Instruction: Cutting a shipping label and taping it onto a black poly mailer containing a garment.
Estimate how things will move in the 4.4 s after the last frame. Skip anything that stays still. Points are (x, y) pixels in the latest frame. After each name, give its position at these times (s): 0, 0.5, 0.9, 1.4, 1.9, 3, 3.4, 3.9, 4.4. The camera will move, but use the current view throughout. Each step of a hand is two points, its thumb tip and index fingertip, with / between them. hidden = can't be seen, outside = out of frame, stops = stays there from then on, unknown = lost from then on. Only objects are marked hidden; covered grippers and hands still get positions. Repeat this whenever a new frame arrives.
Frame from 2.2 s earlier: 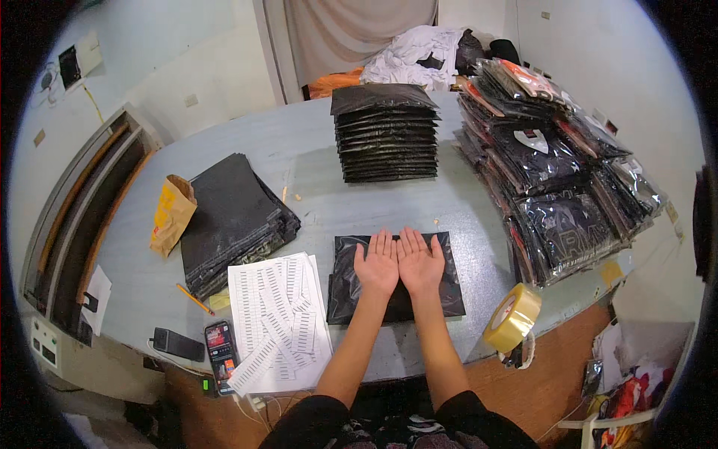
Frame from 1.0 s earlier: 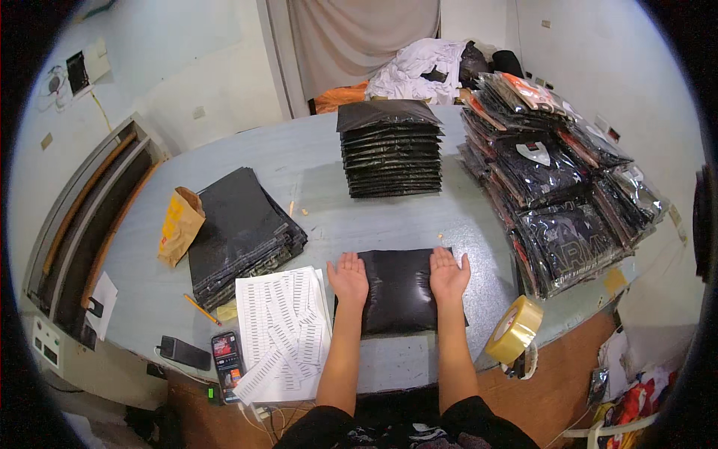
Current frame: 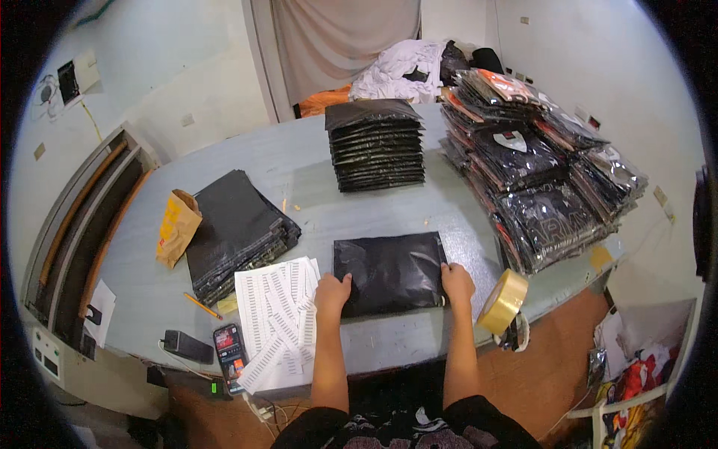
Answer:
filled black poly mailer: (389, 274) (390, 274) (393, 272) (394, 272) (391, 162) (374, 112) stops
left hand: (349, 275)/(332, 281) (351, 274)/(334, 279) (350, 273)/(336, 279) (354, 275)/(343, 283) (337, 170)/(331, 183) (332, 113)/(332, 119) (326, 116)/(323, 111) (325, 111)/(326, 126) (328, 130)/(327, 141)
right hand: (444, 265)/(449, 272) (444, 265)/(448, 272) (445, 264)/(450, 271) (448, 255)/(453, 261) (466, 133)/(466, 142) (412, 103)/(417, 113) (415, 107)/(421, 114) (423, 99)/(428, 119) (425, 122)/(430, 131)

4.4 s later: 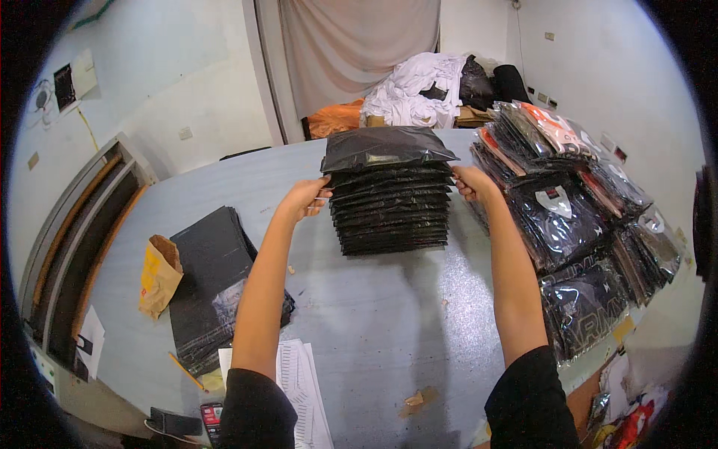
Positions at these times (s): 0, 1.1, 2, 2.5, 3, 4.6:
left hand: (328, 176)/(327, 189) (327, 183)/(328, 196) (322, 192)/(324, 203) (328, 189)/(332, 197) (325, 195)/(334, 209) (332, 214)/(337, 223)
right hand: (450, 165)/(456, 178) (454, 167)/(452, 185) (453, 175)/(452, 192) (454, 175)/(456, 186) (448, 187)/(447, 197) (452, 198)/(453, 209)

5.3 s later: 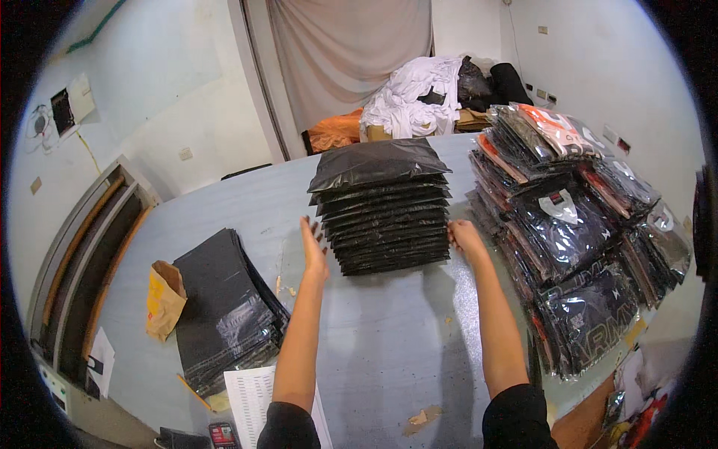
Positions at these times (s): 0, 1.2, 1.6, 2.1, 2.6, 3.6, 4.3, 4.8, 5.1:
left hand: (303, 219)/(311, 216) (369, 155)/(366, 149) (372, 168)/(365, 155) (314, 197)/(311, 190) (377, 303)/(367, 287) (388, 329)/(378, 311) (389, 330)/(380, 312) (384, 328)/(378, 309) (384, 326)/(377, 306)
right hand: (448, 217)/(446, 233) (399, 129)/(400, 124) (406, 160)/(405, 150) (456, 191)/(464, 181) (398, 303)/(407, 285) outside (433, 441)/(417, 435) (425, 436)/(412, 430) (425, 436)/(413, 427)

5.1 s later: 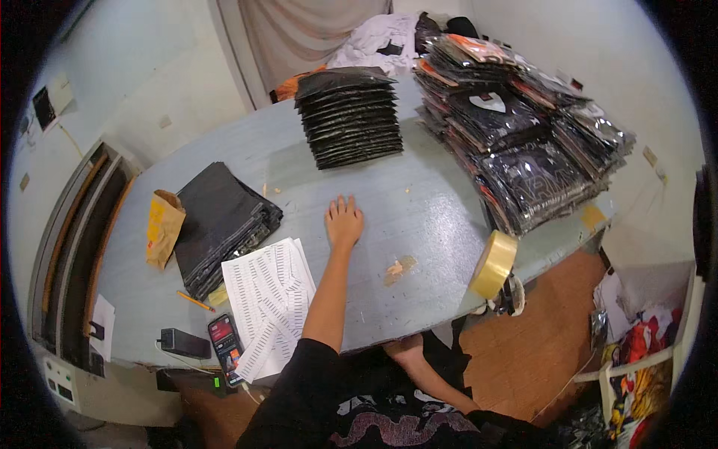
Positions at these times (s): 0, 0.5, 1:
right hand: (411, 320)/(398, 309) (410, 318)/(395, 308) (396, 323)/(392, 310)

